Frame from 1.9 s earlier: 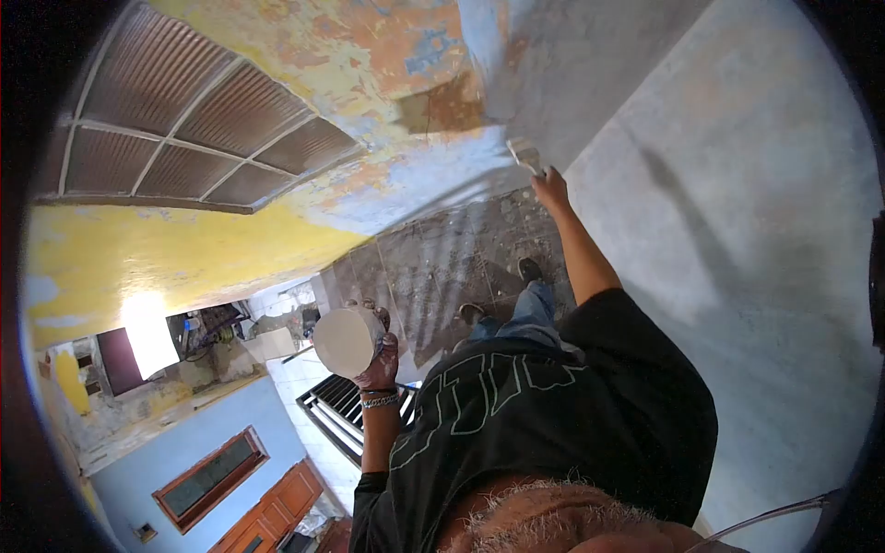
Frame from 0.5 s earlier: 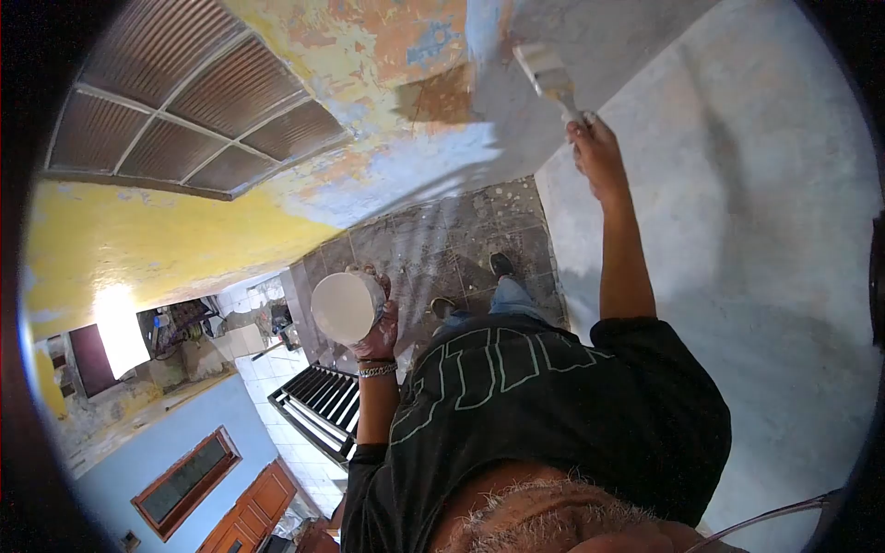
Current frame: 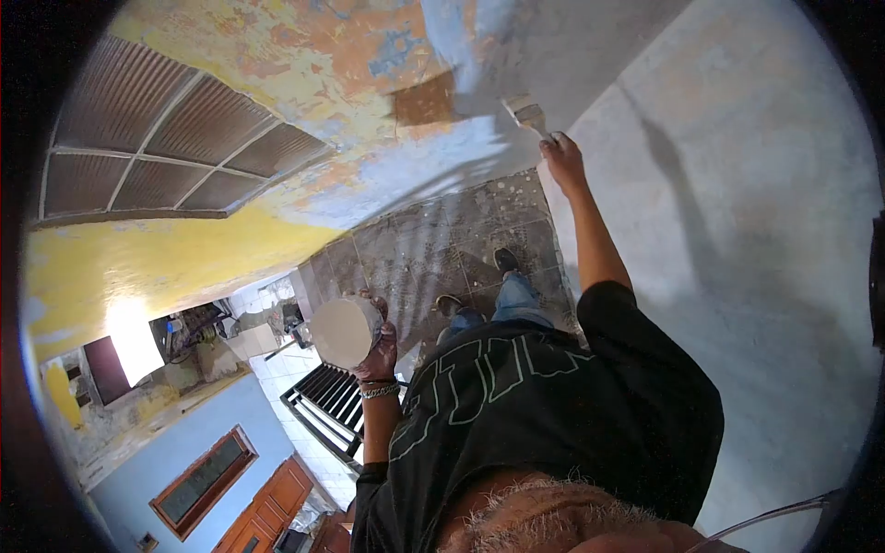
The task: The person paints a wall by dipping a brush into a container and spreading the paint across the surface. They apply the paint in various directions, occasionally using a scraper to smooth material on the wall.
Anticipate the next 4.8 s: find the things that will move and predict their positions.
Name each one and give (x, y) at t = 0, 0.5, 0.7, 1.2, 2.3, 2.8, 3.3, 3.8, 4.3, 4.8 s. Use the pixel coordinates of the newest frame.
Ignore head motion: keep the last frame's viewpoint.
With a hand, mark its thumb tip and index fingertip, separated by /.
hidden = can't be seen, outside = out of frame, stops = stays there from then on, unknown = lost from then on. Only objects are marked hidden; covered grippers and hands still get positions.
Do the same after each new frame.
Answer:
paintbrush with red-tipped handle: (530, 119) (535, 126) (550, 136) (520, 139) (473, 157) (457, 35) (486, 149) (504, 147) (490, 127) (468, 133)
round white paint container: (346, 330) (369, 332) (392, 342) (408, 365) (409, 403) (400, 396) (406, 405) (409, 389) (420, 389) (426, 386)
left hand: (330, 329)/(344, 295) (358, 330)/(367, 293) (381, 346)/(389, 311) (390, 373)/(395, 334) (388, 419)/(391, 381) (379, 412)/(382, 376) (385, 413)/(388, 378) (389, 399)/(391, 364) (398, 395)/(398, 361) (404, 392)/(404, 361)
right hand: (544, 141)/(546, 148) (540, 143)/(543, 149) (552, 153)/(554, 161) (526, 160)/(530, 167) (484, 159)/(487, 169) (504, 62)/(512, 77) (501, 158)/(511, 152) (520, 163)/(527, 161) (507, 144)/(515, 148) (477, 135)/(484, 140)

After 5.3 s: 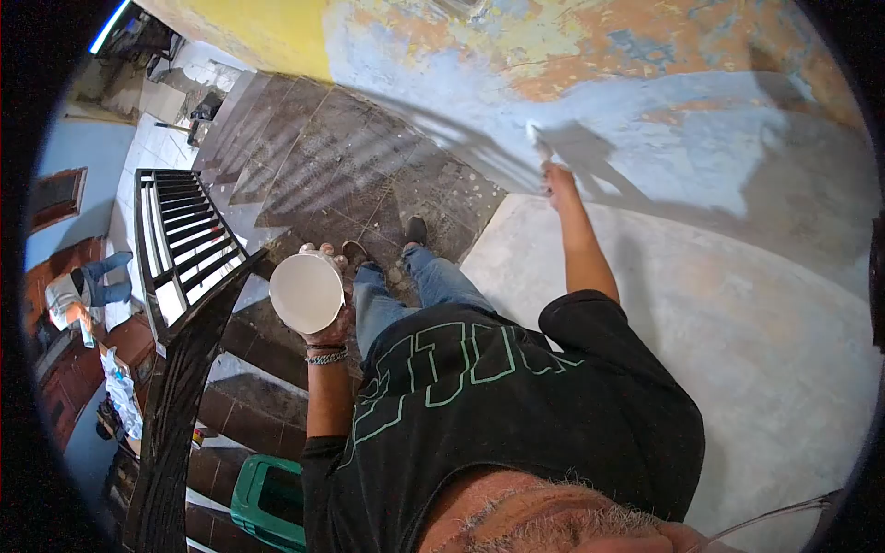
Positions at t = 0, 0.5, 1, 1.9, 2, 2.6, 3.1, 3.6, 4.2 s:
paintbrush with red-tipped handle: (542, 149) (529, 159) (635, 113) (718, 116) (800, 144) (607, 138) (703, 143) (628, 112) (738, 91)
round white paint container: (307, 293) (317, 283) (315, 278) (295, 277) (293, 272) (264, 270) (263, 268) (258, 259) (272, 241)
left hand: (279, 279)/(306, 245) (282, 272)/(313, 238) (280, 270)/(306, 237) (268, 271)/(303, 235) (263, 269)/(296, 231) (234, 273)/(266, 232) (234, 268)/(268, 232) (227, 262)/(262, 224) (239, 245)/(273, 205)
right hand: (541, 161)/(543, 168) (544, 173)/(546, 179) (634, 158)/(625, 160) (722, 159)/(711, 161) (785, 185)/(774, 180) (585, 151)/(575, 159) (691, 157)/(676, 166) (611, 130)/(590, 136) (709, 132)/(689, 140)

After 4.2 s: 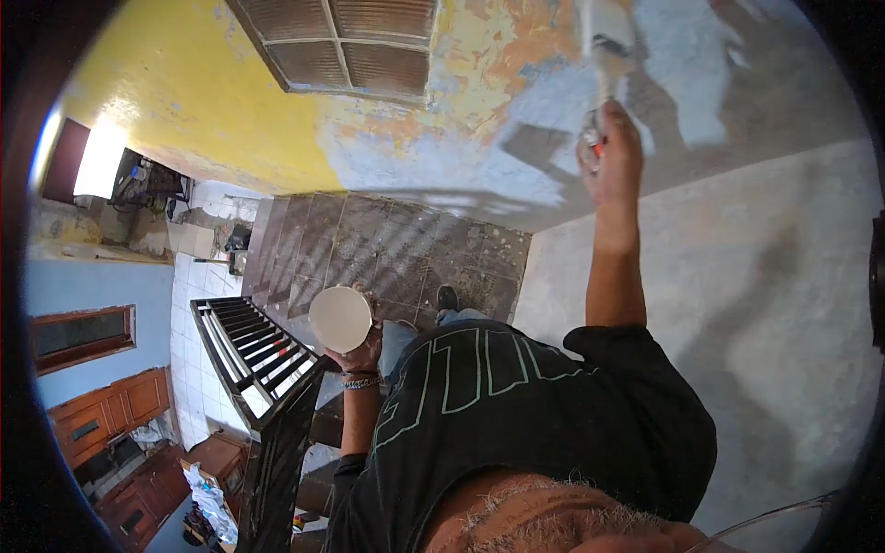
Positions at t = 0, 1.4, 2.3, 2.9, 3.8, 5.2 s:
paintbrush with red-tipped handle: (606, 58) (483, 156) (486, 162) (503, 125) (487, 215) (461, 266)
round white paint container: (340, 318) (313, 309) (348, 316) (377, 309) (413, 285) (422, 276)
left hand: (314, 325)/(333, 292) (277, 308)/(306, 283) (315, 315)/(340, 285) (339, 312)/(364, 281) (366, 287)/(398, 268) (380, 272)/(408, 257)
right hand: (603, 104)/(594, 119) (500, 180)/(504, 184) (499, 173)/(505, 180) (519, 160)/(520, 156) (526, 197)/(520, 186) (494, 284)/(475, 260)

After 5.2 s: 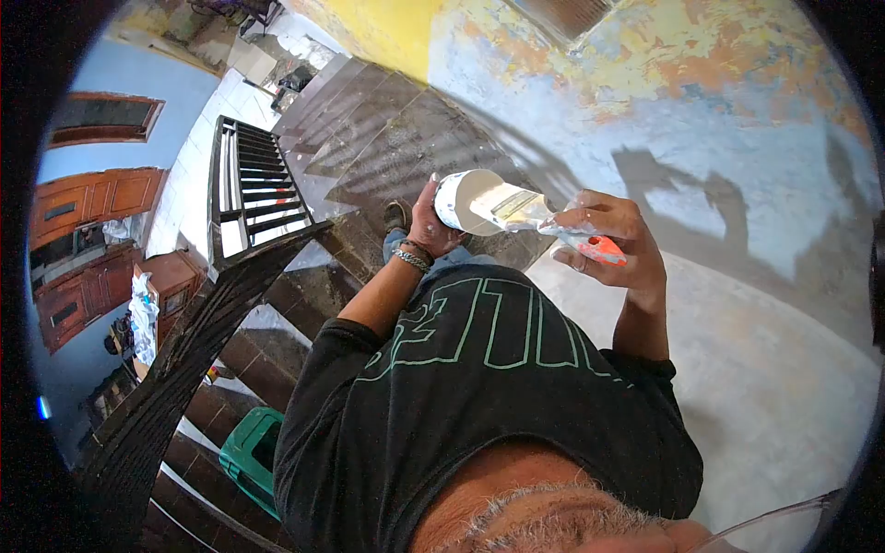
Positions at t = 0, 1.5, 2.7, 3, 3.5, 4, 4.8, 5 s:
paintbrush with red-tipped handle: (539, 218) (568, 196) (767, 122) (725, 107) (729, 127) hidden (759, 136) (750, 87)
round white paint container: (472, 202) (486, 181) (606, 126) (524, 149) (435, 168) (435, 172) (439, 179) (434, 180)
left hand: (434, 174)/(469, 176) (447, 153)/(489, 159) (569, 88)/(607, 105) (485, 116)/(528, 127) (397, 151)/(440, 148) (401, 159)/(439, 149) (396, 161)/(439, 154) (394, 163)/(434, 154)
right hand: (561, 257)/(558, 222) (600, 224)/(597, 195) (768, 179)/(783, 166) (733, 150)/(744, 137) (742, 170)/(756, 157) unknown

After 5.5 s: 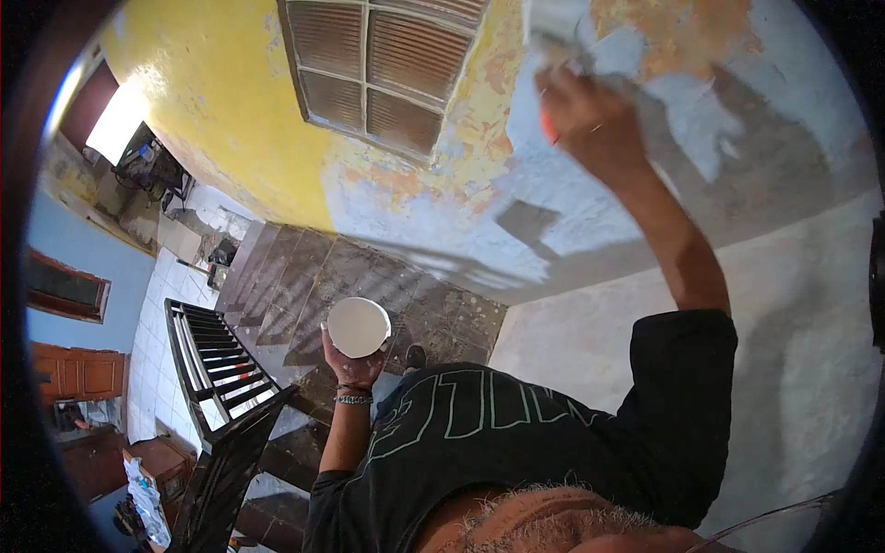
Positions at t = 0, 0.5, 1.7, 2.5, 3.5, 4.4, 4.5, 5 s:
paintbrush with red-tipped handle: (552, 48) (499, 105) outside (477, 58) (487, 68) (512, 107) (460, 187) (663, 77)
round white paint container: (358, 328) (335, 333) (290, 303) (283, 303) (284, 304) (290, 304) (289, 307) (301, 307)
left hand: (320, 325)/(349, 307) (298, 331)/(328, 314) (255, 290)/(289, 282) (249, 288)/(283, 281) (251, 289)/(283, 286) (258, 288)/(286, 283) (260, 290)/(288, 286) (268, 287)/(300, 284)
right hand: (556, 111)/(545, 89) (510, 130)/(512, 114) outside (502, 91)/(493, 65) (493, 96)/(496, 74) (498, 146)/(500, 122) (479, 205)/(475, 184) (645, 93)/(657, 73)

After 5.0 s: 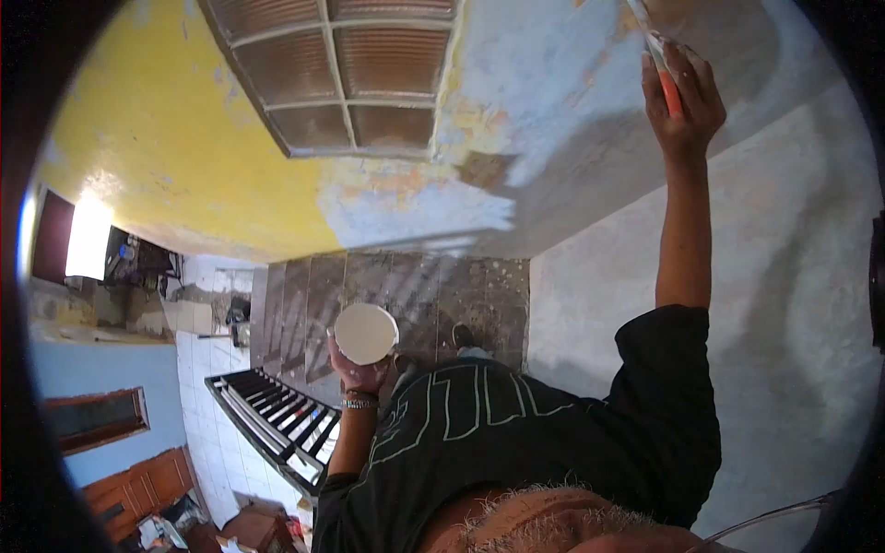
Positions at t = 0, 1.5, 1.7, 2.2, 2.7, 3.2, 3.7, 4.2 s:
paintbrush with red-tipped handle: (654, 44) outside outside (514, 100) (537, 138) (579, 127) (734, 23) (570, 157)
round white paint container: (365, 335) (375, 322) (374, 322) (365, 330) (360, 337) (380, 311) (414, 287) (438, 277)
left hand: (326, 329)/(355, 313) (335, 323)/(367, 302) (334, 326)/(363, 302) (333, 334)/(358, 313) (336, 342)/(353, 321) (351, 314)/(373, 292) (379, 277)/(413, 265) (402, 267)/(434, 254)
right hand: (639, 59)/(651, 44) outside unknown

